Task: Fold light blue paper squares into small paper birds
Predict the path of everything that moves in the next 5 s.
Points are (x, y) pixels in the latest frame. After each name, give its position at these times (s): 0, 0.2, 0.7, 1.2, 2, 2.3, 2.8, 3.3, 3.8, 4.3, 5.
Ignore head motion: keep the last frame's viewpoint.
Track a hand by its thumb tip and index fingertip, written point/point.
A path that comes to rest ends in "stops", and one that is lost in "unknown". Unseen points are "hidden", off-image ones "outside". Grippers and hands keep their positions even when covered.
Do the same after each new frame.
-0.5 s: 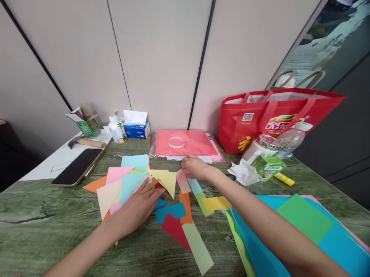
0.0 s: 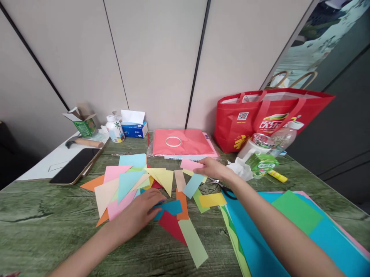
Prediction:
pink paper strip: (191, 165) (194, 175) (201, 179) (206, 203) (207, 204) (197, 194) (193, 191) (193, 182) (163, 206) (162, 206) (160, 205)
light blue paper strip: (193, 185) (190, 184) (201, 187) (198, 197) (202, 195) (195, 186) hidden hidden hidden hidden hidden
yellow paper strip: (212, 200) (212, 200) (212, 200) (207, 212) (205, 212) (194, 202) (189, 199) hidden hidden hidden hidden
lime green paper strip: (201, 202) (201, 202) (201, 202) (195, 193) (194, 194) (200, 210) (197, 206) (193, 173) hidden hidden hidden
red paper strip: (172, 227) (172, 227) (176, 227) (175, 227) (154, 210) (149, 210) (145, 191) (155, 197) (154, 207) (152, 208) (151, 207)
blue paper strip: (169, 209) (174, 208) (175, 207) (175, 210) (146, 216) (142, 210) (142, 195) (162, 205) (159, 227) hidden hidden
left hand: (159, 208)/(168, 202) (164, 216)/(174, 209) (165, 221)/(177, 204) (164, 223)/(169, 215) (152, 207)/(152, 201) (149, 205)/(143, 200) (144, 193)/(145, 186) (160, 199)/(165, 189) (166, 205)/(170, 200) (165, 204)/(170, 198) (164, 204)/(169, 200)
right hand: (194, 168)/(199, 171) (198, 178)/(202, 179) (207, 183)/(202, 178) (218, 214)/(212, 201) (217, 213)/(217, 206) (200, 202)/(205, 199) (197, 198)/(200, 194) (197, 192)/(193, 181) (170, 208)/(167, 193) (215, 207)/(207, 204) (218, 194)/(212, 195)

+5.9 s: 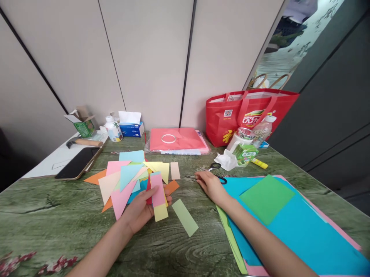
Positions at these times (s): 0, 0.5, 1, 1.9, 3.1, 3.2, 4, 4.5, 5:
right hand: (199, 180)/(194, 177) (198, 177)/(194, 176) (235, 224)/(216, 217) (200, 182)/(189, 178) (204, 185)/(193, 179) (204, 185)/(194, 180) (204, 183)/(197, 185) (206, 184)/(206, 182) unknown

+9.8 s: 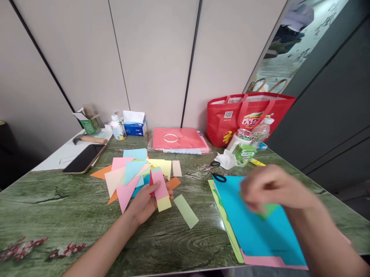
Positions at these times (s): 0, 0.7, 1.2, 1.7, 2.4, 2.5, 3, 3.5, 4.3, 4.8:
pink paper strip: (160, 185) (145, 179) (150, 184) (152, 184) (161, 189) (158, 181) (152, 178) (154, 179) (161, 184) (178, 185)
orange paper strip: (174, 183) (174, 188) (175, 228) (174, 226) (168, 190) (164, 206) (159, 204) (161, 207) (170, 221) (186, 193)
pale green paper strip: (186, 211) (186, 211) (180, 215) (169, 203) (176, 187) (167, 190) (161, 188) (162, 191) (167, 202) (188, 188)
peach paper strip: (177, 168) (177, 168) (177, 168) (177, 168) (177, 168) (177, 168) (180, 167) (187, 196) (180, 206) (192, 198)
left hand: (162, 182)/(167, 179) (150, 177)/(154, 174) (158, 184)/(159, 179) (160, 185)/(161, 182) (168, 183)/(172, 187) (169, 185)/(172, 187) (165, 187)/(170, 187) (165, 189)/(171, 191) (175, 191)/(180, 192) (167, 191)/(163, 171)

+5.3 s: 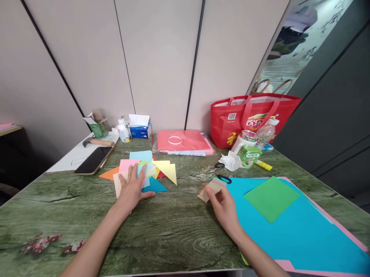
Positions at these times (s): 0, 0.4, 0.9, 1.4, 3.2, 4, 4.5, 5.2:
peach paper strip: (207, 192) (206, 186) (230, 180) (252, 173) stops
pale yellow paper square: (168, 170) (168, 170) (168, 170) (168, 170) (154, 173) (163, 176) (161, 172) (166, 179)
left hand: (150, 190)/(144, 166) (150, 188)/(143, 165) (149, 187)/(143, 165) (144, 178)/(144, 170) (152, 173)/(147, 160) (162, 178)/(160, 169) (164, 177)/(160, 166) unknown
right hand: (207, 189)/(208, 188) (204, 188)/(203, 188) (254, 170)/(250, 168) (194, 178)/(188, 178) (171, 176)/(168, 172) (177, 175)/(176, 169) (163, 189)/(158, 184) (173, 179)/(174, 177)

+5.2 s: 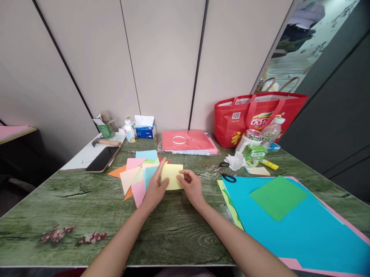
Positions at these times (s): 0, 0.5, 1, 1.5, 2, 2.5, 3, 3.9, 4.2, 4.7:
pale yellow paper square: (172, 176) (132, 157) (133, 160) (163, 181) (166, 188) (164, 188) (176, 196) (171, 171) hidden hidden
light blue paper square: (150, 175) (150, 175) (153, 187) (178, 182) (178, 187) (174, 190) (165, 191) (166, 187) (166, 184) (122, 163)
right hand: (178, 176)/(179, 175) (173, 180)/(169, 174) (167, 181)/(159, 182) (180, 176)/(177, 180) (181, 180)/(179, 189) (178, 182)/(169, 188) (177, 181)/(167, 184) (181, 171)/(177, 162) (180, 170)/(177, 164) (153, 190)/(143, 180)

